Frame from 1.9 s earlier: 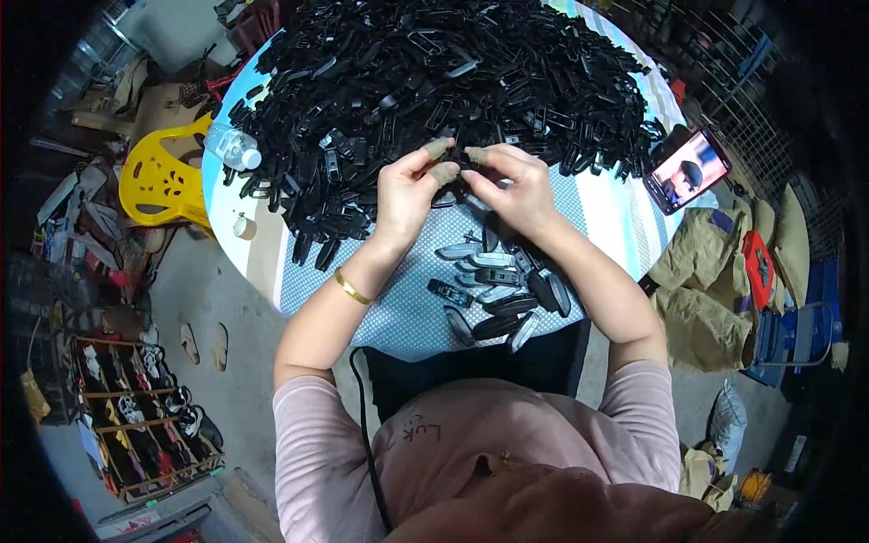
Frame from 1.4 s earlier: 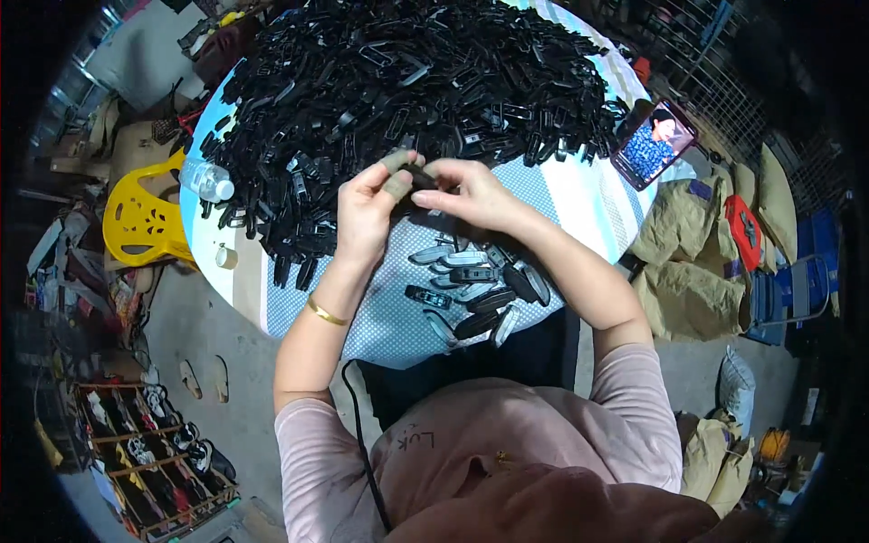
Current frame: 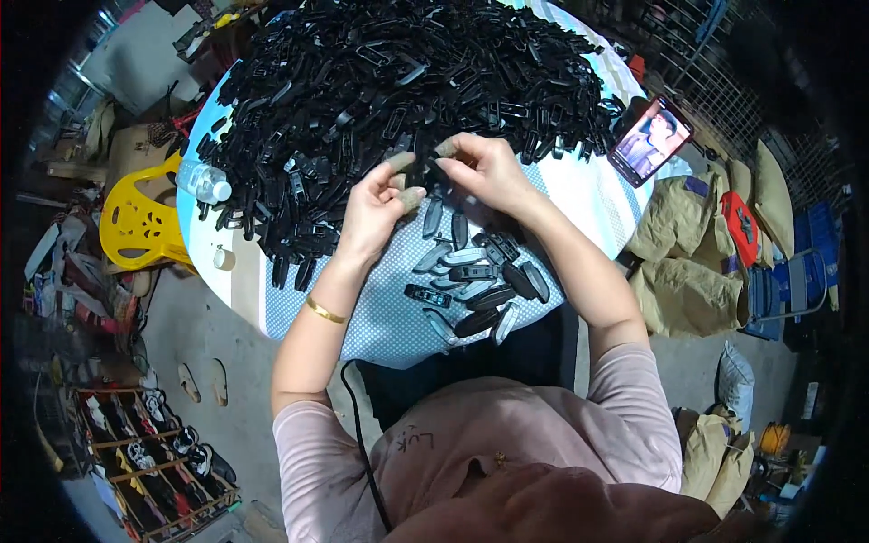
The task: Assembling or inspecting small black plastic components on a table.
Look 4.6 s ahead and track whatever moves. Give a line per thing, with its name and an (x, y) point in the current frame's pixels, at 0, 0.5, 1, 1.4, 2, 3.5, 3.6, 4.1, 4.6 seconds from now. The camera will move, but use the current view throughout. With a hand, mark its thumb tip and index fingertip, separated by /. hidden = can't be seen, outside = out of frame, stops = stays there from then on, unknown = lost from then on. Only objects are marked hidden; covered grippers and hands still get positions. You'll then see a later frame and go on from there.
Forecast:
black plastic clip: (426, 168) (410, 169) (419, 176) (419, 185) (414, 255) stops
black plastic clip: hidden hidden hidden hidden (429, 168) (415, 172) (417, 177) (421, 220) (452, 241)
left hand: (419, 193)/(409, 162) (408, 177)/(407, 157) (402, 173)/(409, 155) (399, 179)/(410, 163) (406, 216)/(398, 201) (399, 174)/(407, 154) (399, 177)/(410, 159) (423, 205)/(428, 178) (411, 195)/(413, 177)
right hand: (440, 168)/(441, 162) (432, 174)/(431, 162) (417, 195)/(422, 169) (412, 207)/(416, 186) (443, 182)/(434, 171) (414, 190)/(422, 180) (413, 200)/(418, 190) (455, 171)/(450, 154) (475, 153)/(469, 128)

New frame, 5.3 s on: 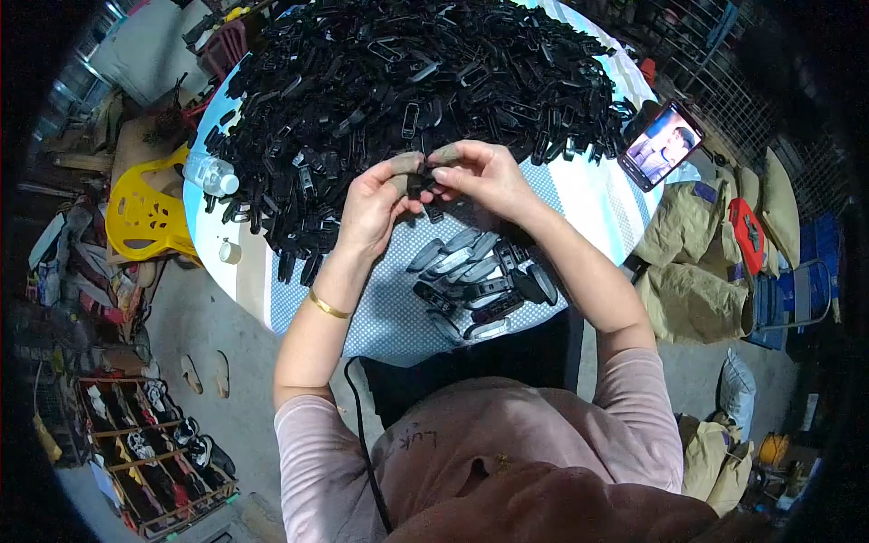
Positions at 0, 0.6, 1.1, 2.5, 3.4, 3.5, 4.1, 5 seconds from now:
black plastic clip: (422, 178) (426, 170) (429, 176) (438, 245) (438, 245) (438, 245) hidden hidden
black plastic clip: hidden hidden hidden (435, 162) (430, 180) (430, 181) (434, 245) (434, 245)
left hand: (407, 179)/(415, 154) (423, 179)/(426, 159) (412, 176)/(421, 158) (416, 177)/(416, 148) (411, 176)/(421, 158) (411, 178)/(421, 159) (451, 199)/(446, 178) (426, 174)/(429, 161)
right hand: (436, 172)/(429, 158) (439, 167)/(430, 164) (428, 199)/(433, 188) (441, 179)/(434, 155) (425, 203)/(429, 183) (425, 204)/(430, 185) (501, 155)/(489, 147) (466, 117)/(473, 99)

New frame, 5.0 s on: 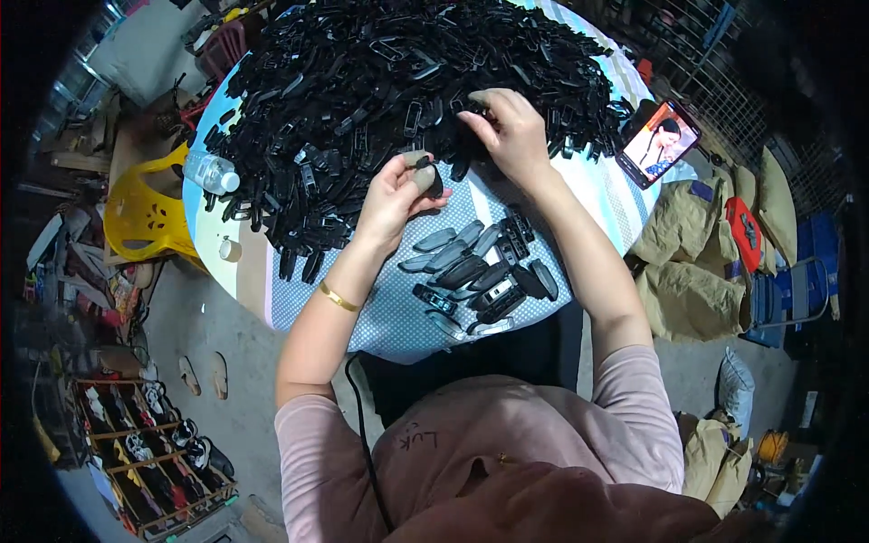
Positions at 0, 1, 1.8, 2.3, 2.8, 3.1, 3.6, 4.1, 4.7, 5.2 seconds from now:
black plastic clip: (429, 174) (429, 158) (433, 169) (428, 197) (445, 238) stops
black plastic clip: hidden hidden hidden hidden (469, 159) (484, 146) (455, 149) (445, 142) (444, 148) (451, 162)
left hand: (427, 171)/(430, 158) (419, 166)/(412, 141) (416, 171)/(419, 150) (429, 183)/(428, 156) (461, 178)/(457, 145) (451, 176)/(454, 150) (432, 143)/(442, 135) (438, 153)/(437, 134) (444, 154)/(439, 133) (435, 152)/(444, 139)
right hand: (467, 115)/(474, 97) (444, 171)/(445, 151) (429, 189)/(434, 162) (476, 138)/(468, 136) (468, 170)/(474, 156) (487, 143)/(481, 128) (460, 159)/(458, 139) (454, 159)/(454, 133) (457, 164)/(454, 143) (441, 182)/(451, 175)

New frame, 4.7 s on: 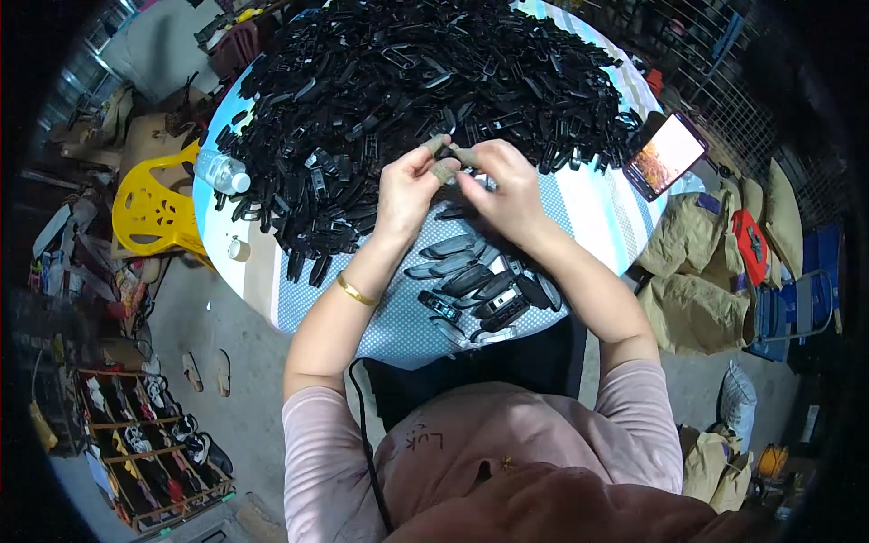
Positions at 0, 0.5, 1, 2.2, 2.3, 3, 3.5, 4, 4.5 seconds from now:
black plastic clip: (451, 157) (458, 171) (460, 240) (450, 238) stops
black plastic clip: hidden hidden (504, 179) (459, 154) (456, 154) (453, 159) (454, 156) (461, 168) (452, 217)
left hand: (451, 163)/(447, 142) (442, 161)/(452, 149) (468, 234)/(465, 221) (426, 151)/(426, 137) (430, 154)/(428, 139) (447, 167)/(444, 148) (444, 159)/(441, 136) (444, 162)/(454, 149) (433, 141)/(431, 120)
right hand: (463, 173)/(462, 153) (448, 190)/(458, 184) (513, 191)/(507, 170) (469, 166)/(469, 157) (470, 163)/(469, 152) (464, 162)/(459, 154) (458, 168)/(460, 150) (446, 192)/(458, 179) (451, 213)/(464, 192)

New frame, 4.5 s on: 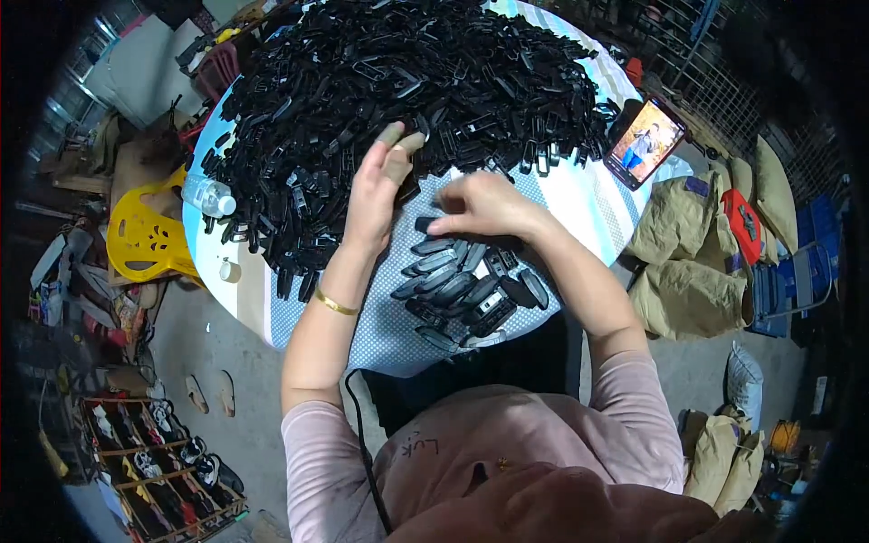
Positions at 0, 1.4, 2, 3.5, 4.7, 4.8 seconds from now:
black plastic clip: hidden hidden hidden (483, 161) (419, 171) (423, 167)
left hand: (404, 151)/(403, 129) (457, 197)/(426, 144) (412, 165)/(401, 130) (461, 175)/(457, 165) (411, 184)/(414, 159) (413, 185)/(414, 158)
right hand: (430, 220)/(442, 198) (444, 174)/(456, 174) (432, 166)/(421, 163) (490, 166)/(489, 149) (426, 180)/(426, 163) (429, 179)/(430, 162)

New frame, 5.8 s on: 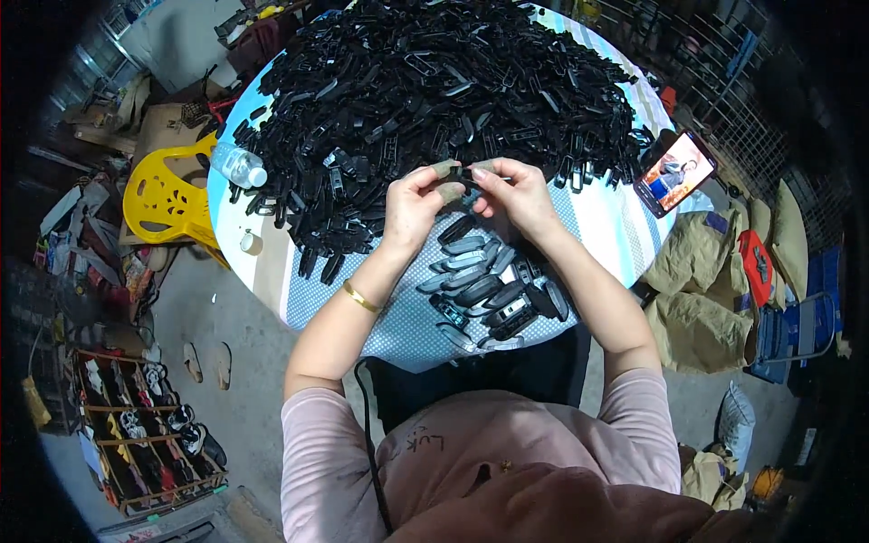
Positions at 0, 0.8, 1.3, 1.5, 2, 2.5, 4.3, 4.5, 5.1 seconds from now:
black plastic clip: (464, 176) (458, 185) (485, 246) (487, 247) (487, 247) (487, 247) hidden hidden hidden
black plastic clip: hidden hidden (522, 182) (524, 170) (510, 170) (464, 167) (488, 244) stops
black plastic clip: hidden hidden hidden hidden hidden hidden (537, 172) (540, 166) (462, 163)
left hand: (458, 191)/(457, 167) (442, 173)/(455, 161) (492, 232)/(496, 219) (504, 186)/(508, 174) (503, 165)/(504, 161) (457, 177)/(457, 153) (506, 169)/(501, 160) (509, 166)/(501, 157) (459, 169)/(458, 154)
right hand: (473, 173)/(467, 172) (455, 203)/(459, 189) (525, 188)/(531, 180) (530, 178)/(534, 160) (544, 129)/(548, 109) (471, 181)/(474, 162) (538, 182)/(545, 171) (539, 176)/(547, 163) (473, 183)/(474, 164)

